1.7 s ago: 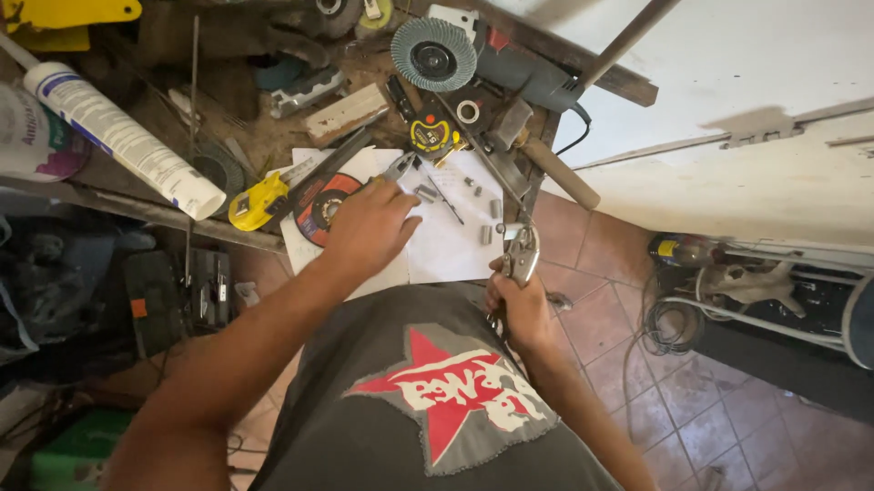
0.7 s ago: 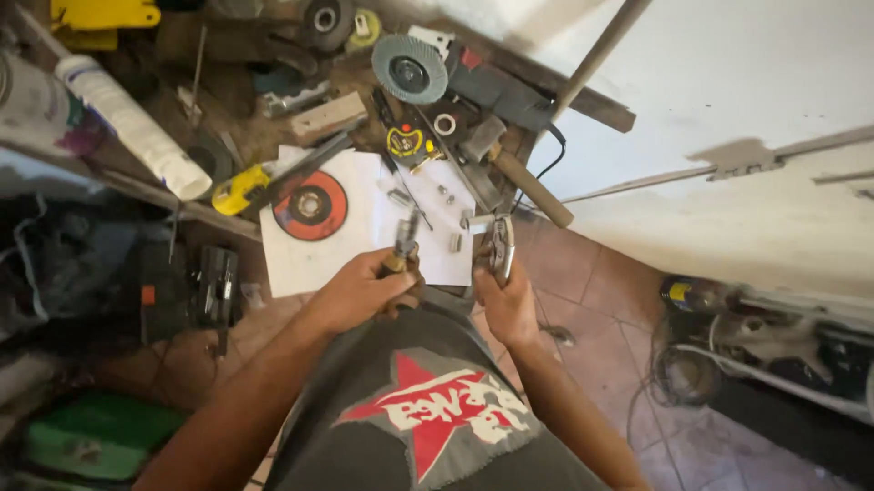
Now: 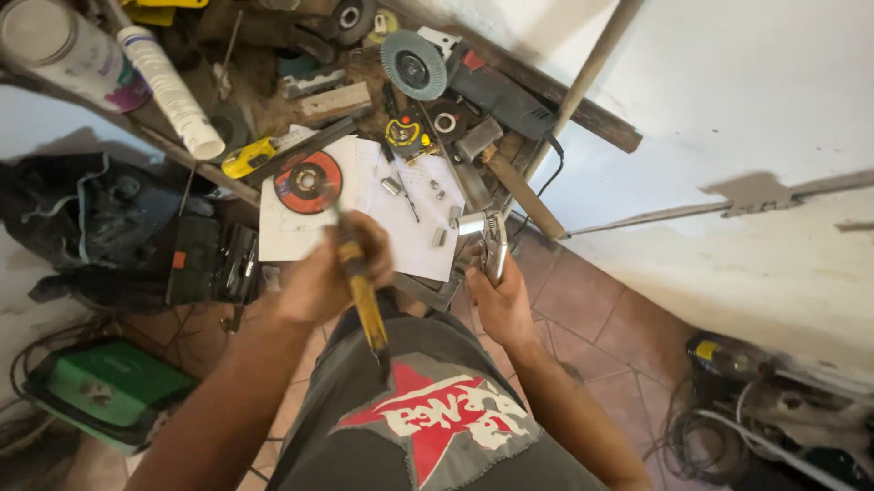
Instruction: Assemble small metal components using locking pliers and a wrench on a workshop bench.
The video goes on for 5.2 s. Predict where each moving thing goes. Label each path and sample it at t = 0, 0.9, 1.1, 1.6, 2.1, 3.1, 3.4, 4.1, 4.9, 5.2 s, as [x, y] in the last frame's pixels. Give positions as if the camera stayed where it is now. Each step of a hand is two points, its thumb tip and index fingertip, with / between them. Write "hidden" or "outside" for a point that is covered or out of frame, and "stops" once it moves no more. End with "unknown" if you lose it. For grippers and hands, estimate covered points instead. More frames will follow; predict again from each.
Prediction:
yellow-handled pliers: [352, 262] [409, 256] [415, 255] [420, 248] [423, 250] [412, 250] [412, 259] [406, 237] [385, 227] [391, 230]
silver locking pliers: [493, 250] [475, 246] [470, 243] [474, 244] [479, 249] [479, 247] [477, 246] [492, 239] [458, 240] [465, 235]
small metal sleeve with pin: [472, 224] [444, 221] [442, 218] [446, 217] [448, 227] [438, 236] [438, 242] [437, 226] [400, 195] [406, 198]
left hand: [361, 251]/[383, 232] [427, 291]/[431, 238] [427, 289]/[440, 237] [431, 269]/[429, 228] [425, 277]/[430, 237] [422, 271]/[429, 263] [420, 278]/[437, 270] [418, 247]/[415, 227] [396, 240]/[403, 224] [404, 243]/[411, 228]
right hand: [473, 270]/[469, 257] [461, 257]/[475, 240] [459, 253]/[473, 230] [464, 252]/[485, 227] [473, 257]/[490, 230] [482, 232]/[484, 228] [479, 231]/[481, 226] [472, 239]/[481, 239] [446, 271]/[434, 263] [443, 254]/[443, 260]

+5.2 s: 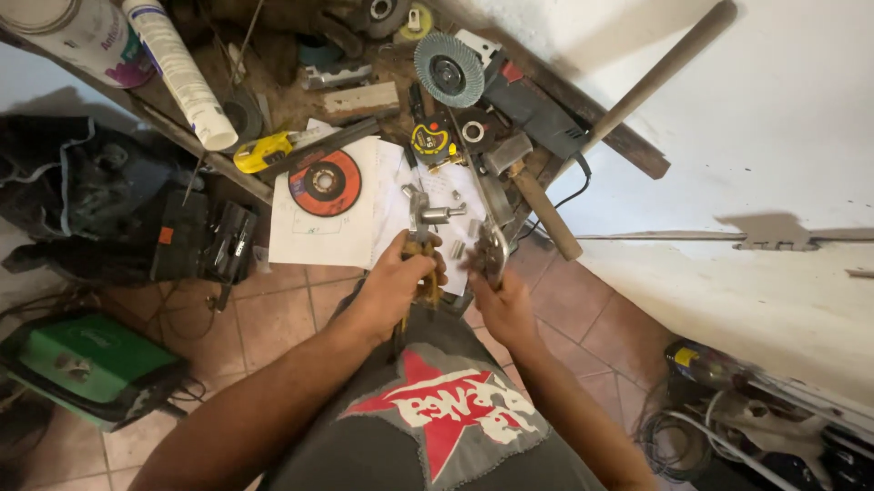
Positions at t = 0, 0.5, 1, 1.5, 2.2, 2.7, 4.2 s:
yellow-handled pliers: [418, 245] [438, 258] [440, 264] [441, 268] [429, 276] [438, 263] [430, 267]
silver locking pliers: [490, 254] [483, 258] [476, 252] [478, 249] [494, 237] [485, 252] [476, 267]
small metal sleeve with pin: [436, 214] [460, 229] [464, 233] [465, 235] [467, 241] [472, 241] [483, 256]
left hand: [432, 261]/[437, 244] [443, 276]/[452, 257] [449, 285]/[462, 264] [451, 290]/[462, 268] [429, 320]/[447, 321] [442, 294]/[448, 268] [434, 285]/[439, 249]
right hand: [466, 271]/[465, 277] [486, 272]/[497, 223] [480, 271]/[494, 213] [477, 244]/[490, 230] [498, 229]/[513, 219] [485, 235]/[496, 232] [463, 261]/[473, 240]

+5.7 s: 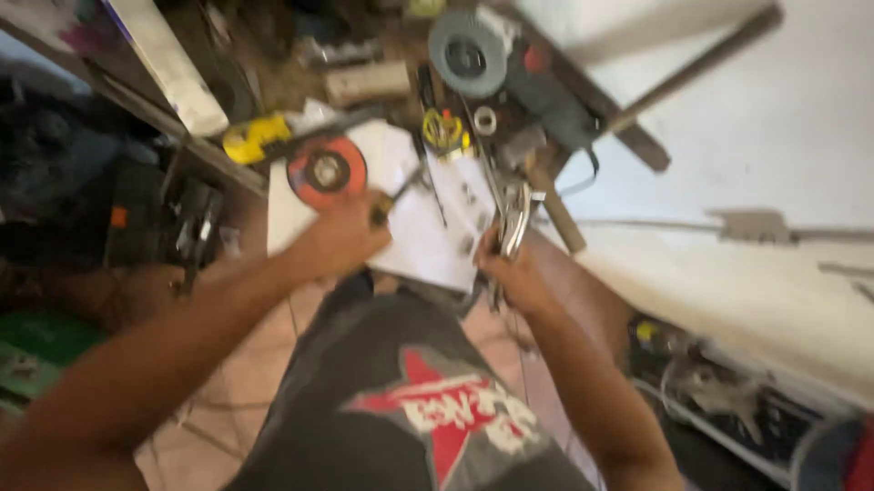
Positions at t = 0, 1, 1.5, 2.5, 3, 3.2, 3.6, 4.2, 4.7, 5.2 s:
yellow-handled pliers: [386, 205] [392, 210] [355, 167] [300, 83] stops
silver locking pliers: [511, 229] [464, 211] [500, 252] [421, 268] [399, 264] [402, 284] [387, 289] [296, 14] [243, 54] [243, 54]
small metal sleeve with pin: [530, 196] [452, 217] [452, 217] [460, 213] [504, 237] [510, 259] [501, 283] [441, 273] [421, 282] [396, 226]
left hand: [383, 235]/[384, 209] [380, 221]/[394, 212] [346, 162]/[368, 140] [402, 279]/[431, 247] [404, 253]/[396, 241] [412, 256]/[408, 247] [402, 229]/[399, 215] [301, 27]/outside [420, 283]/[430, 273] [407, 244]/[410, 238]
right hand: [472, 252]/[481, 247] [458, 236]/[482, 208] [476, 263]/[489, 228] [462, 220]/[466, 212] [504, 253]/[506, 238] [506, 263]/[503, 253] [497, 286]/[493, 274] [431, 283]/[439, 259] [415, 294]/[432, 286] [426, 279]/[426, 271]

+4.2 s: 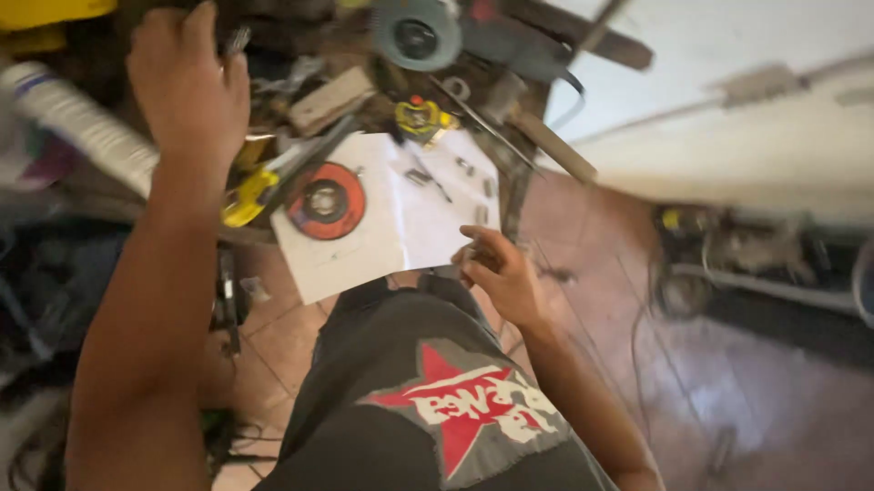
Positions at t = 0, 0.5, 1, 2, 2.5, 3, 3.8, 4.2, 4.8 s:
silver locking pliers: [229, 52] [198, 116] stops
small metal sleeve with pin: [471, 250] [455, 264] [410, 221] [406, 237] [416, 203] [431, 215] [479, 230] [508, 241] [517, 254]
left hand: [241, 63]/[221, 31] [455, 266]/[459, 252] [427, 234]/[426, 227] [430, 236]/[421, 221] [422, 214]/[418, 192] [430, 218]/[428, 196] [467, 221]/[472, 218] [505, 223]/[512, 223] [506, 229]/[514, 226]
right hand: [465, 262]/[463, 237] [452, 277]/[464, 263] [457, 259]/[454, 251] [463, 224]/[459, 215] [501, 180]/[496, 172] [453, 236]/[451, 207] [476, 254]/[479, 231] [502, 259]/[500, 247] [513, 268]/[511, 264]

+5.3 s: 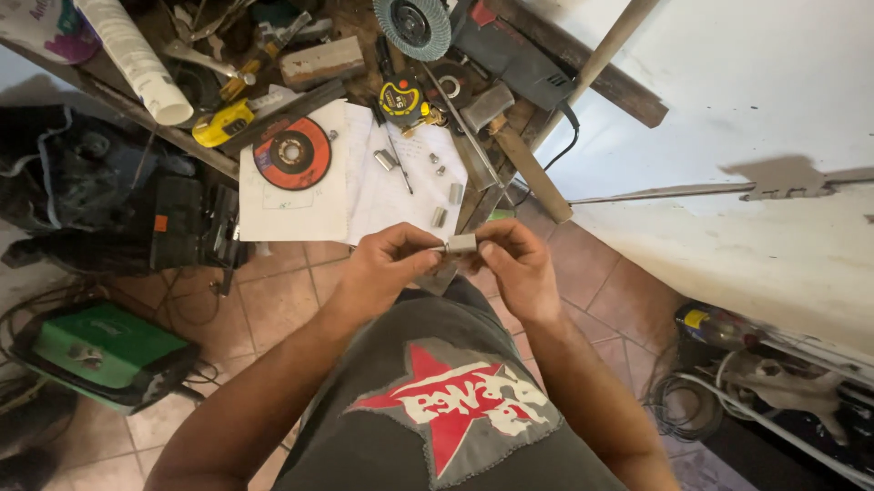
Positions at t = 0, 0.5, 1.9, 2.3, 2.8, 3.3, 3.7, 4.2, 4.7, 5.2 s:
small metal sleeve with pin: [460, 244] [456, 240] [355, 220] [305, 258] [139, 266] outside outside outside outside outside
left hand: [439, 256]/[438, 240] [450, 265]/[447, 252] [333, 228]/[351, 215] [291, 254]/[299, 255] [139, 270]/[155, 268] outside outside outside outside outside
right hand: [480, 244]/[476, 234] [466, 248]/[469, 219] [374, 240]/[378, 240] [354, 246]/[356, 250] [212, 269]/[216, 267] outside outside outside outside outside

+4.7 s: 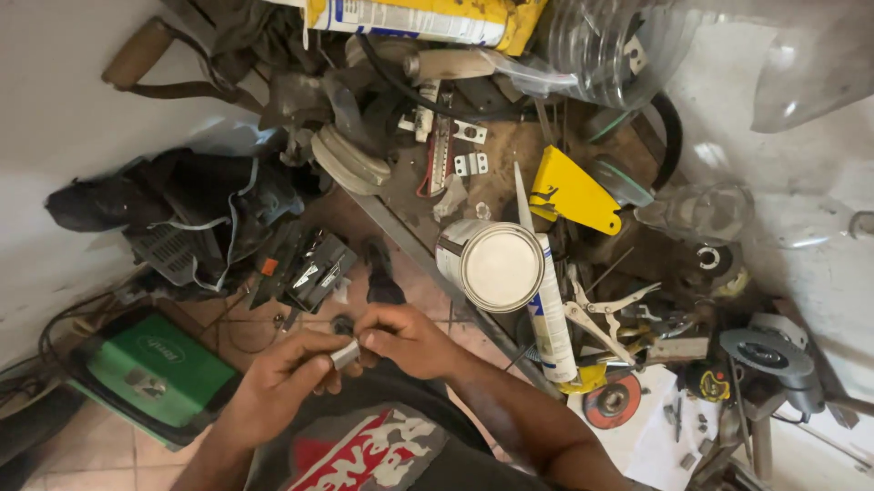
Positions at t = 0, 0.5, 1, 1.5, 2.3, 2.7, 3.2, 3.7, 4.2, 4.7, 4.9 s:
small metal sleeve with pin: [345, 355] [330, 356] [97, 480] outside outside outside outside outside outside [280, 424] [309, 344]
left hand: [325, 361]/[343, 347] [340, 364]/[336, 339] [99, 483]/[112, 460] outside outside outside outside outside outside [286, 441]/[284, 427] [295, 374]/[296, 365]
right hand: [365, 338]/[358, 345] [346, 362]/[350, 356] [329, 409]/[320, 405] outside outside outside outside outside outside [275, 432]/[274, 419] [307, 347]/[303, 339]

